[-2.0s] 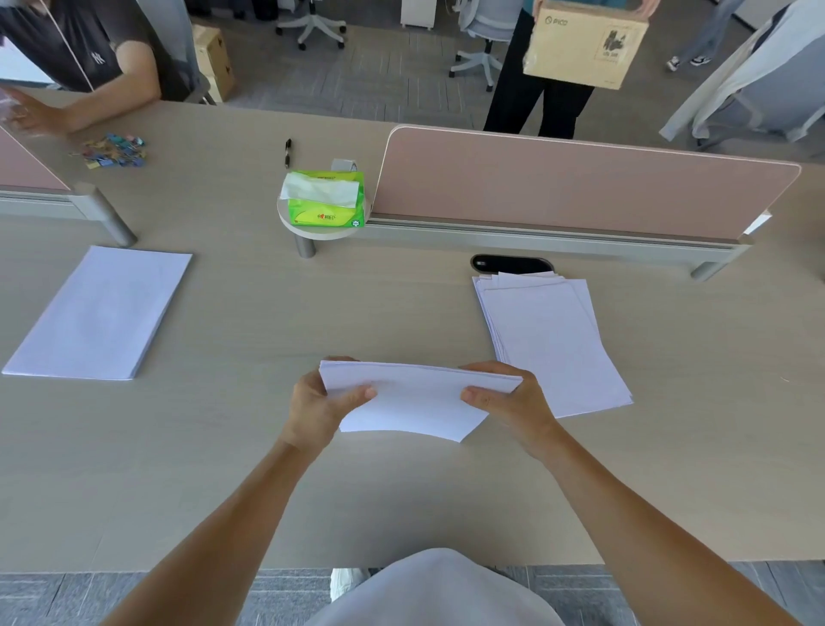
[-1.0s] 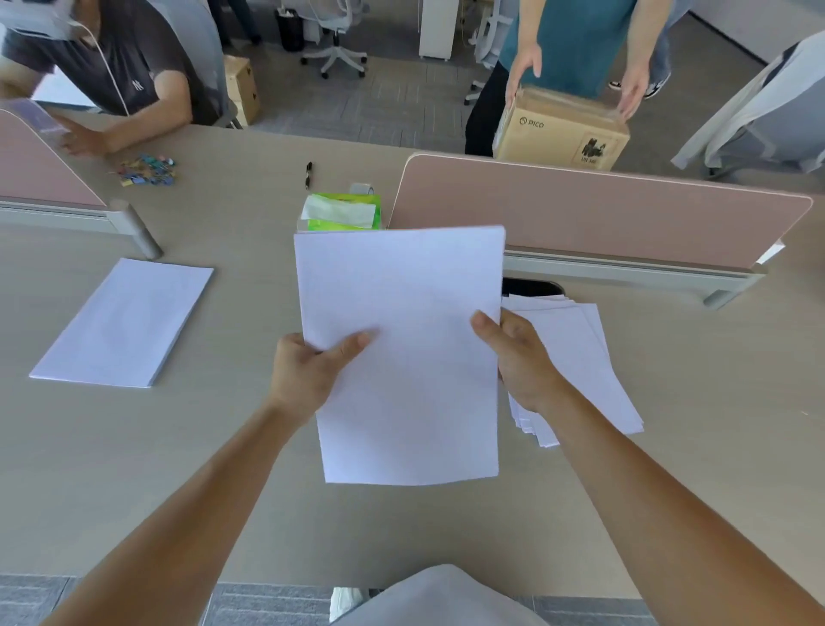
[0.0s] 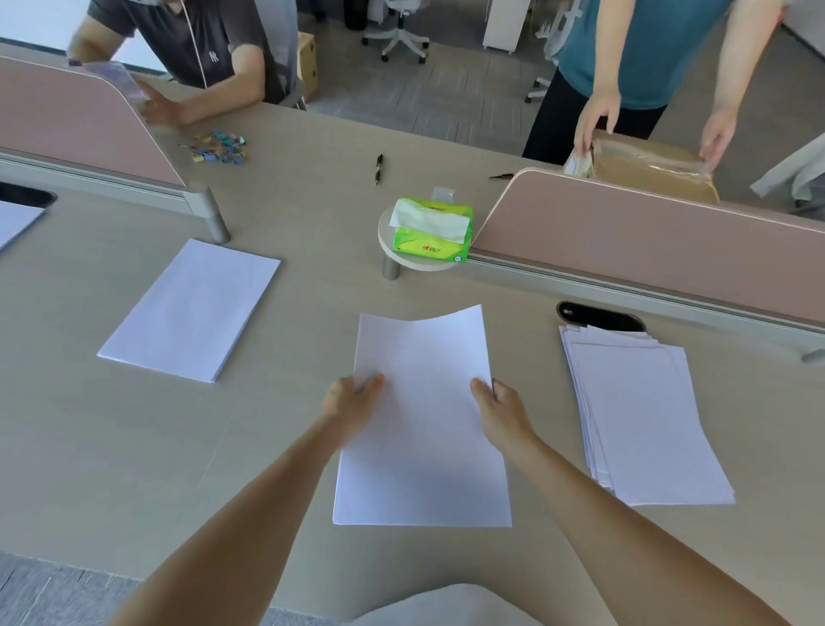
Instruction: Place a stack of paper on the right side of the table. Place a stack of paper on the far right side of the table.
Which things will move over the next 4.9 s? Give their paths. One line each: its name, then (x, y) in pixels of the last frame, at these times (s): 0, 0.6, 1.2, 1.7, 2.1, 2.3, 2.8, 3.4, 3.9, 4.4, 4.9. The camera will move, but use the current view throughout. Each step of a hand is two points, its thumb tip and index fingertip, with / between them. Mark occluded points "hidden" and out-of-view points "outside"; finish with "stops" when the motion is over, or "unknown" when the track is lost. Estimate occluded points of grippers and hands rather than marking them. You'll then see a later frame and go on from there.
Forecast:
stack of white paper: (423, 421) (371, 365) (350, 344) (351, 339) (344, 336) stops
left hand: (379, 376)/(376, 397) (340, 318)/(330, 337) (323, 301)/(300, 314) (322, 306)/(298, 320) (344, 317)/(317, 319) (401, 334)/(380, 335) (585, 382)/(577, 394) (611, 402)/(608, 414) (621, 384)/(610, 396) (616, 395)/(600, 407) (606, 401)/(606, 417)
right hand: (475, 380)/(492, 399) (407, 340)/(401, 351) (385, 320)/(392, 344) (387, 324)/(395, 337) (433, 323)/(435, 346) (512, 343)/(516, 364) (725, 418)/(719, 436) (700, 415)/(718, 424) (674, 401)/(671, 405) (669, 399)/(667, 402) (675, 408)/(671, 408)

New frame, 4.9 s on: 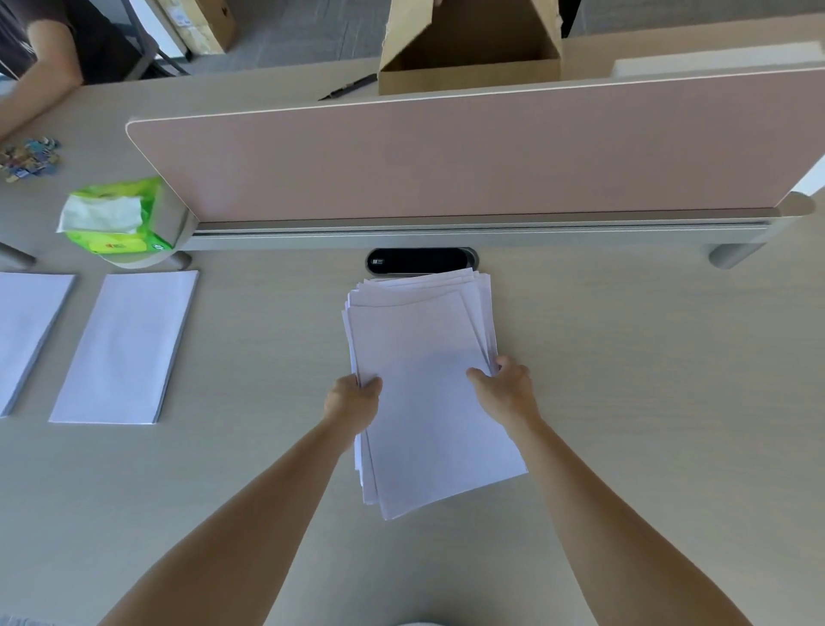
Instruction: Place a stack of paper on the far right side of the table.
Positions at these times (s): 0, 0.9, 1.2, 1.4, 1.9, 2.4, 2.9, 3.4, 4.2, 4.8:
thick uneven pile of white paper: (429, 390) (266, 472) (216, 492) (209, 470) stops
stack of white paper: hidden hidden hidden (165, 474) (215, 473) (315, 566) (350, 514) (332, 525) (331, 534) (343, 509)
left hand: (375, 377)/(375, 396) (197, 474)/(205, 485) (130, 494)/(137, 512) (104, 488)/(110, 506) (163, 532)/(152, 498) (283, 559)/(237, 559) (315, 484)/(298, 476) (294, 483)/(280, 475) (243, 442)/(274, 470) (304, 491)/(302, 438)
right hand: (471, 369)/(488, 364) (267, 478)/(306, 460) (218, 496)/(254, 492) (204, 483)/(229, 467) (292, 463)/(296, 434) (366, 585)/(369, 566) (391, 497)/(404, 458) (368, 543)/(391, 515) (444, 475)/(403, 498) (452, 450)/(411, 475)

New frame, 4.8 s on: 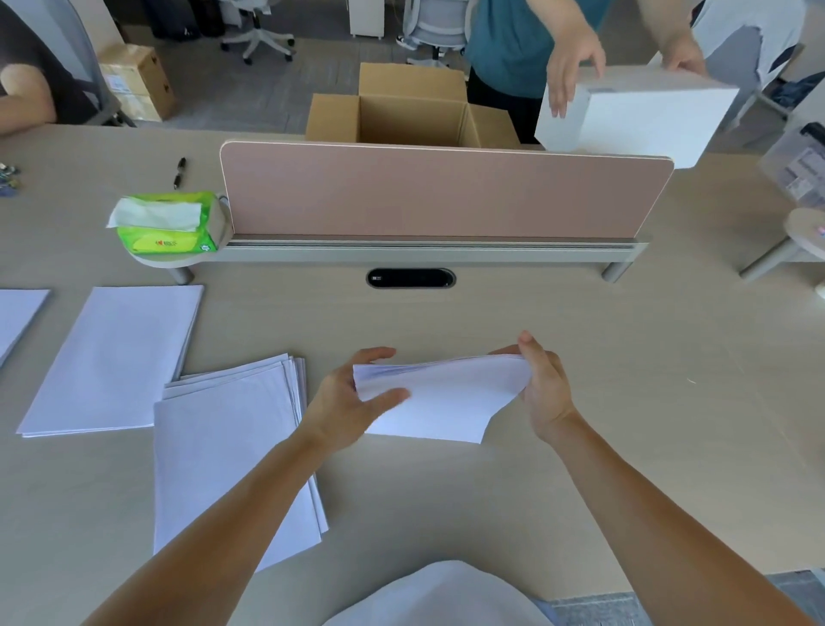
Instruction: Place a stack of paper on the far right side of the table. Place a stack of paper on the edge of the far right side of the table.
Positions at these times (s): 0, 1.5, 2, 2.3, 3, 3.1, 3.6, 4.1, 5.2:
stack of white paper: (438, 396) (429, 340) (419, 351) stops
stack of white paper: hidden hidden hidden hidden hidden hidden hidden (251, 460) (386, 333)
left hand: (406, 390)/(397, 355) (362, 271)/(377, 293) (375, 342)/(372, 359) (377, 339)/(373, 355) (336, 355)/(328, 378) (305, 367)/(308, 391) (187, 466)/(168, 498) (203, 466)/(182, 492) (356, 349)/(351, 345)
right hand: (519, 331)/(486, 361) (486, 309)/(493, 341) (458, 331)/(467, 346) (454, 333)/(460, 349) (417, 347)/(433, 336) (384, 359)/(396, 349) (291, 446)/(313, 452) (276, 437)/(297, 442) (431, 317)/(427, 332)

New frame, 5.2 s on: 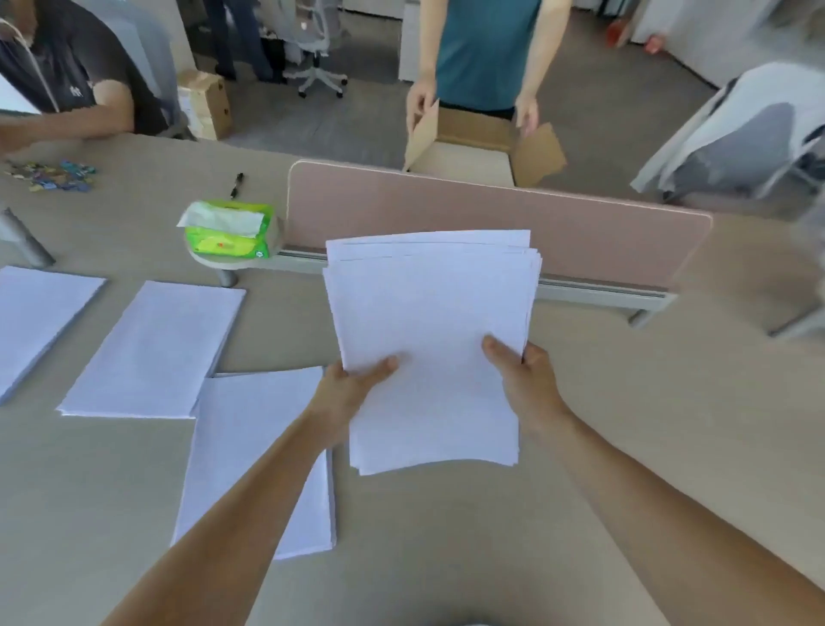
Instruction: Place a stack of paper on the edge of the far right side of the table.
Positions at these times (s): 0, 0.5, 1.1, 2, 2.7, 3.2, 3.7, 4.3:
stack of white paper: (433, 348) (710, 366) (798, 439) (813, 432) (807, 431) (807, 437) outside (821, 389)
left hand: (405, 360)/(396, 356) (659, 375)/(658, 368) (776, 402)/(767, 405) (799, 415)/(749, 401) (780, 394)/(761, 398) (773, 419)/(767, 393) (787, 391)/(791, 387) (805, 349)/(786, 360)
right hand: (479, 337)/(472, 352) (751, 384)/(747, 397) outside/(822, 423) outside outside outside outside outside

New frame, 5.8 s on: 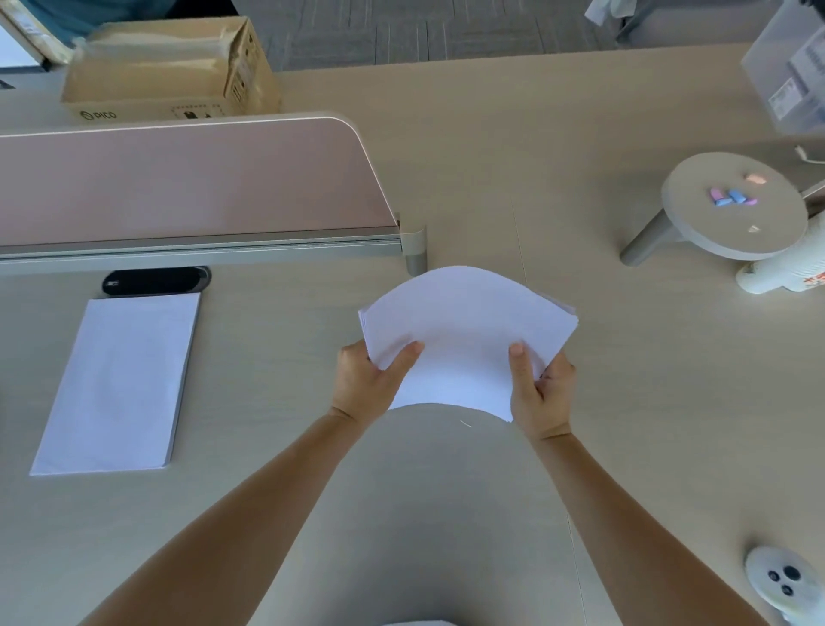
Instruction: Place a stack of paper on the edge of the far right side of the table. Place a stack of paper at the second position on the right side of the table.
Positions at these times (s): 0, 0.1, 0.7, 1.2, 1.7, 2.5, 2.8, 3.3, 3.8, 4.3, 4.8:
stack of white paper: (462, 341) (460, 340) (456, 383) (462, 372) (469, 371) (460, 373) (459, 372) (465, 363) stops
left hand: (419, 341)/(399, 358) (414, 337)/(398, 354) (426, 341)/(416, 359) (426, 333)/(413, 350) (487, 287)/(468, 268) (500, 297)/(500, 279) (499, 302)/(490, 277) (436, 333)/(431, 298) (141, 438)/(157, 429) outside outside
right hand: (520, 340)/(517, 320) (516, 337)/(514, 319) (508, 320)/(512, 354) (504, 308)/(514, 331) (502, 325)/(523, 326) (519, 450)/(526, 392) (520, 452)/(526, 397) (488, 399)/(504, 365) (186, 440)/(195, 433) outside outside

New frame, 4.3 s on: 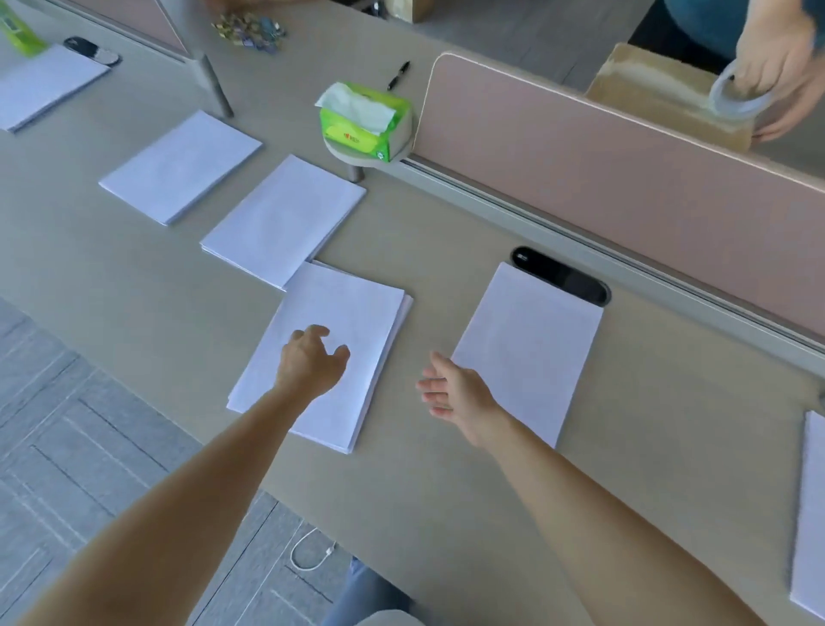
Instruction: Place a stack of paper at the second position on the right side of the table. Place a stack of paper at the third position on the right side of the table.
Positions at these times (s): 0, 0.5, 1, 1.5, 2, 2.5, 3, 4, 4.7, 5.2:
stack of white paper: hidden hidden (326, 346) (343, 329) (571, 329) outside outside outside outside outside
left hand: (342, 346)/(327, 334) (283, 323)/(268, 318) (302, 315)/(283, 314) (326, 309)/(306, 325) (505, 299)/(507, 316) outside outside/(800, 625) outside outside outside
right hand: (430, 359)/(422, 381) (375, 329)/(373, 347) (381, 335)/(376, 350) (386, 323)/(388, 345) (642, 356)/(611, 338) outside outside outside outside outside

